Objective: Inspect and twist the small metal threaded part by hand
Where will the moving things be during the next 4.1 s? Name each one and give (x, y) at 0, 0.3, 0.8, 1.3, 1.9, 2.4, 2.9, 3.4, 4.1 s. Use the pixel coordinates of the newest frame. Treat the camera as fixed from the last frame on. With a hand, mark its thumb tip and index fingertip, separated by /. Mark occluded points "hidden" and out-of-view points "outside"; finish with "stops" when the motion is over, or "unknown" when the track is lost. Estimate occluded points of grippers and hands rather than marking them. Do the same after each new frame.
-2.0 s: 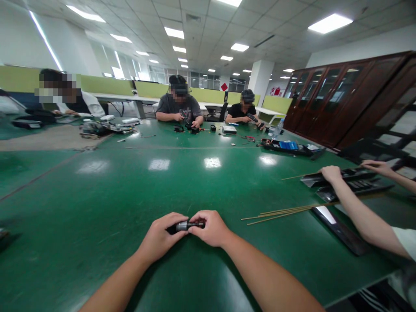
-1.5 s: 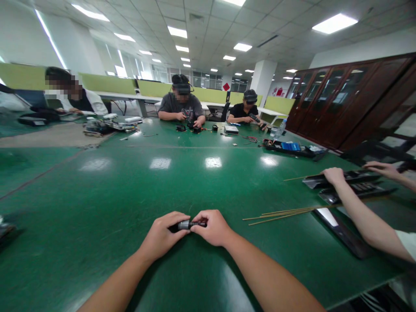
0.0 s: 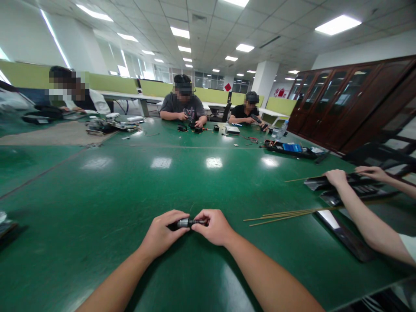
black and silver threaded metal part: (188, 223) (188, 222) (187, 221) (187, 221) (186, 219) (185, 218) (184, 217) stops
left hand: (187, 227)/(190, 217) (187, 227)/(189, 216) (186, 226)/(188, 216) (186, 226)/(188, 215) (185, 224)/(187, 213) (184, 223)/(185, 212) (183, 221)/(184, 211) (182, 221)/(183, 211) (182, 220)/(180, 209)
right hand: (195, 227)/(195, 222) (195, 225)/(195, 222) (195, 224)/(196, 221) (196, 223)/(197, 221) (197, 223)/(197, 220) (198, 221)/(198, 219) (199, 220)/(199, 219) (199, 220)/(200, 218) (201, 216)/(203, 216)

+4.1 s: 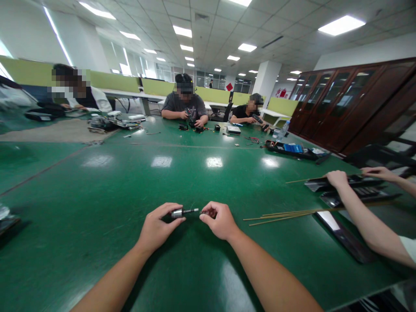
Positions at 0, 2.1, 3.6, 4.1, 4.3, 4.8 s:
right hand: (202, 214)/(203, 215) (198, 224)/(194, 227) (193, 235)/(191, 230) (194, 235)/(190, 230) (193, 235)/(191, 230) (201, 214)/(200, 205)

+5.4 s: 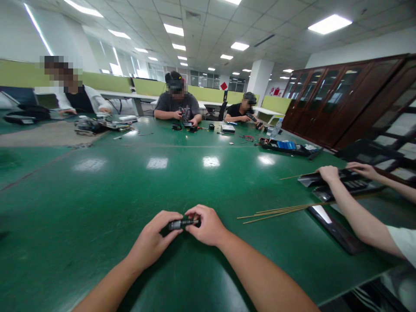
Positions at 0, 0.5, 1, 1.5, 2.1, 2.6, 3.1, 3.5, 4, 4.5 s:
right hand: (188, 228)/(186, 217) (186, 228)/(186, 218) (185, 229)/(184, 222) (185, 229)/(185, 225) (185, 229)/(185, 225) (186, 228)/(186, 225) (187, 227)/(187, 224) stops

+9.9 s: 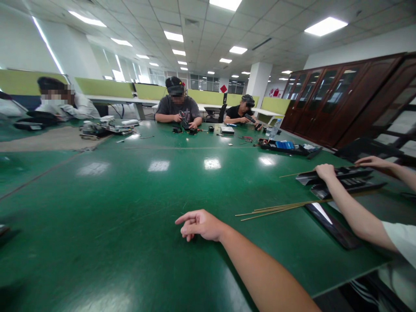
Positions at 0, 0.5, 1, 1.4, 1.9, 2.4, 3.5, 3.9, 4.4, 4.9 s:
right hand: (181, 234)/(175, 224) (180, 237)/(175, 226) (184, 223)/(182, 215) (193, 217)/(193, 196) (189, 217)/(187, 210) (187, 216)/(186, 213) stops

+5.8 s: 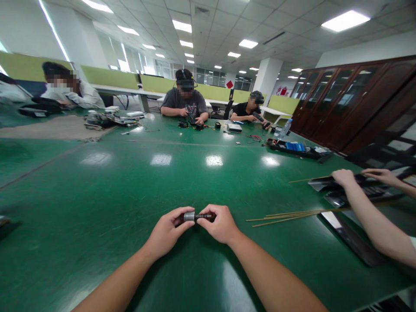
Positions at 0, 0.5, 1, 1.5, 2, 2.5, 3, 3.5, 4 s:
dark red and silver threaded metal part: (194, 217) (193, 215) (194, 215) (193, 214) (192, 213) (192, 212) (191, 212) (191, 211) (189, 210)
left hand: (193, 222)/(194, 210) (192, 222)/(193, 209) (192, 221)/(193, 208) (192, 219)/(193, 207) (190, 216)/(191, 207) (190, 216)/(191, 206) (189, 215)/(191, 206) stops

